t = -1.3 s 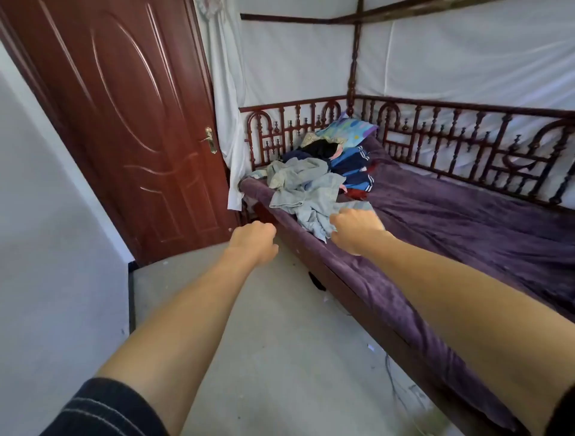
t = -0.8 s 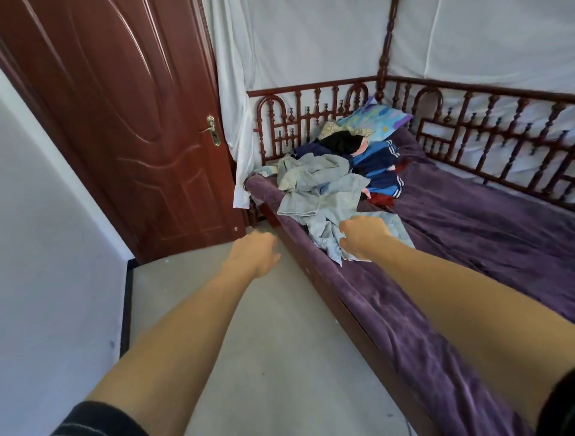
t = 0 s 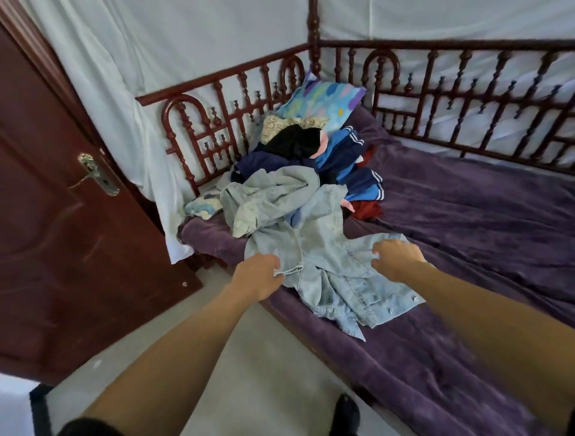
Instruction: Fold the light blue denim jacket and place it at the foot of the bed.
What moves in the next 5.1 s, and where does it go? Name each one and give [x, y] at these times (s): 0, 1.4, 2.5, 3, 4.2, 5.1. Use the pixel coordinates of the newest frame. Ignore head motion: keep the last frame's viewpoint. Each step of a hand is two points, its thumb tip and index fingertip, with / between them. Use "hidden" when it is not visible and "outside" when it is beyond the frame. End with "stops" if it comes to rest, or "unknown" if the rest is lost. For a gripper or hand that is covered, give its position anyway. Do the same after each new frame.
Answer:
light blue denim jacket: [337, 265] [338, 254] outside outside [503, 312] [477, 325]
left hand: [283, 272]/[279, 266] [316, 232]/[331, 226] outside [488, 342]/[470, 332] [446, 242]/[439, 231] [369, 281]/[368, 276]
right hand: [374, 258]/[375, 251] [340, 251]/[339, 252] outside outside [554, 296]/outside [526, 407]/[547, 433]

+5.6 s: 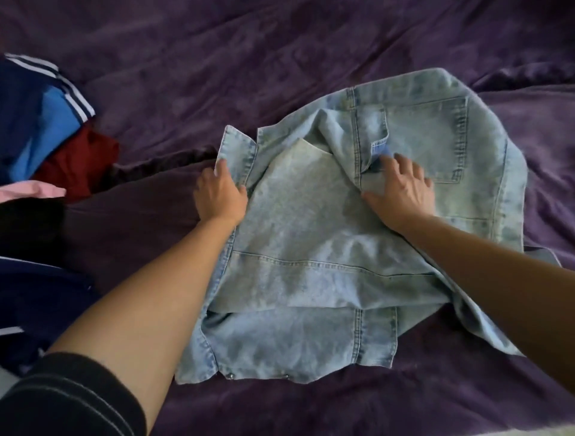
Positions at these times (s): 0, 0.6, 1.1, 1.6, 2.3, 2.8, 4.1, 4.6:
light blue denim jacket: [346, 229] [357, 248] [396, 410] outside outside [349, 328] [411, 249] [386, 240]
left hand: [241, 187]/[223, 170] [201, 240]/[183, 227] outside unknown
right hand: [365, 195]/[384, 161] [452, 231]/[462, 243] [384, 408]/[368, 368] outside outside [487, 274]/[478, 253] [523, 211]/[526, 222] [373, 242]/[370, 209]

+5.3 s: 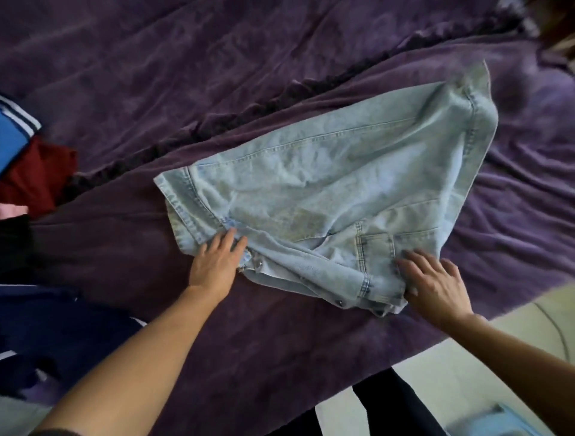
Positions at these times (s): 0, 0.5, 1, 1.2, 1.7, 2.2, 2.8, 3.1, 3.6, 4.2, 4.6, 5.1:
light blue denim jacket: [337, 198] [342, 192] [332, 164] [331, 167] [334, 165] [352, 160] [316, 171] [292, 180] [293, 178] [204, 218] [205, 226] [208, 223]
left hand: [227, 261]/[245, 230] [263, 253]/[279, 244] [279, 177]/[275, 155] [287, 196]/[289, 172] [310, 189]/[306, 163] [375, 155]/[369, 128] [270, 158]/[262, 145] [231, 181]/[223, 167] [282, 187]/[278, 169] [63, 242]/[53, 234] [195, 186]/[182, 163] [240, 158]/[225, 127]
right hand: [411, 309]/[399, 266] [410, 278]/[407, 261] [380, 209]/[386, 169] [405, 190]/[395, 171] [392, 163]/[385, 140] [440, 141]/[478, 102] [378, 123]/[381, 76] [326, 169]/[325, 149] [336, 149]/[351, 137] [184, 240]/[165, 229] [218, 212]/[231, 174] [238, 234]/[278, 212]

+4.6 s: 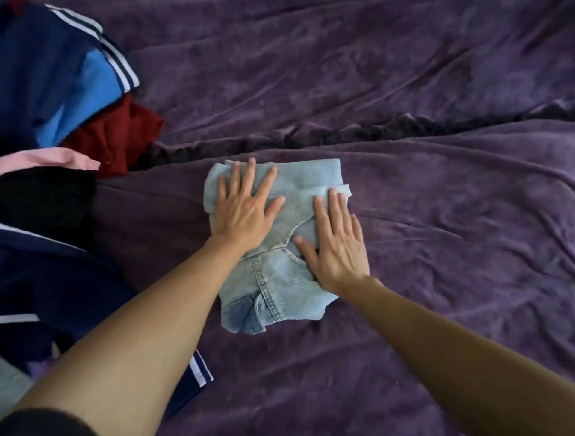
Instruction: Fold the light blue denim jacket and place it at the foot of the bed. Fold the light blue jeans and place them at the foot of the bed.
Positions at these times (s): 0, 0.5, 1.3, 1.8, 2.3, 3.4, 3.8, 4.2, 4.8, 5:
light blue denim jacket: [279, 245] [281, 242] [549, 311] outside outside outside stops
left hand: [282, 198]/[272, 168] [341, 183]/[329, 143] [554, 233]/[547, 203] outside outside outside outside outside outside outside
right hand: [299, 235]/[323, 196] [313, 267]/[356, 252] outside outside outside outside outside/[498, 429] outside/[257, 392] outside outside

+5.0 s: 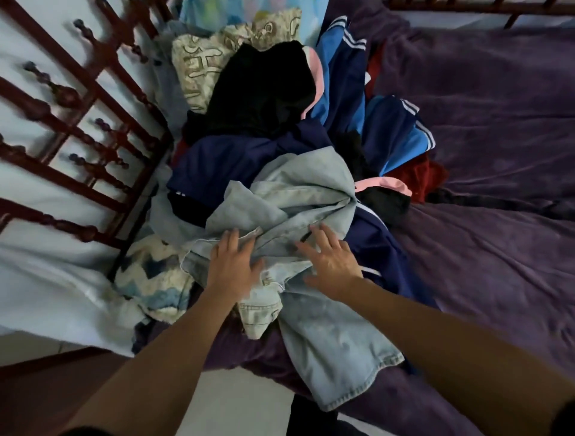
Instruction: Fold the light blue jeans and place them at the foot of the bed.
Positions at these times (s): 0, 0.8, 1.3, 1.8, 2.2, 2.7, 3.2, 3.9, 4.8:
light blue jeans: [287, 243] [413, 296] outside [512, 355] [519, 348] outside outside outside outside
left hand: [264, 260]/[252, 235] [392, 284]/[402, 271] outside [469, 367]/[499, 339] [491, 325]/[506, 322] outside outside [527, 337]/[500, 309] [488, 207]/[485, 197]
right hand: [307, 273]/[300, 243] outside outside outside outside outside outside outside outside

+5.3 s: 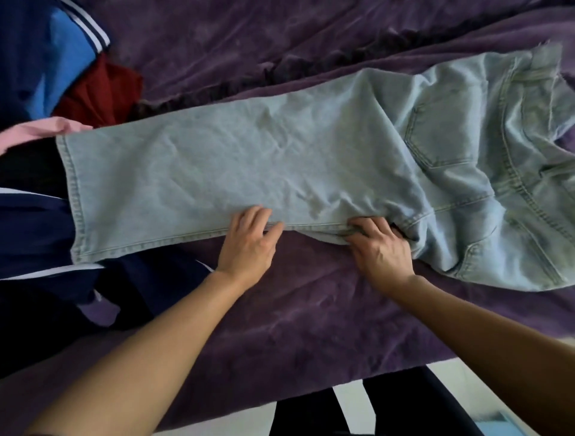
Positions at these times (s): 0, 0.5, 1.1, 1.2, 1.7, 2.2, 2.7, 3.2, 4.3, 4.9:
light blue jeans: [341, 171] [391, 181] [393, 203] [394, 206] [373, 190] [339, 218] [338, 222] [346, 187] [346, 187] [390, 195]
left hand: [267, 242]/[274, 227] [302, 237]/[311, 221] [298, 257]/[296, 241] [294, 265]/[298, 251] [160, 293]/[143, 273] [157, 333]/[151, 348] [166, 283]/[166, 273] [182, 184]/[178, 164] [378, 263]/[386, 254] [340, 291]/[366, 256]
right hand: [350, 246]/[352, 244] [484, 221]/[472, 230] [475, 283]/[502, 292] [485, 284]/[505, 290] [364, 247]/[359, 221] [289, 268]/[292, 262] [318, 297]/[322, 263] [374, 173]/[376, 156] [559, 225]/outside outside

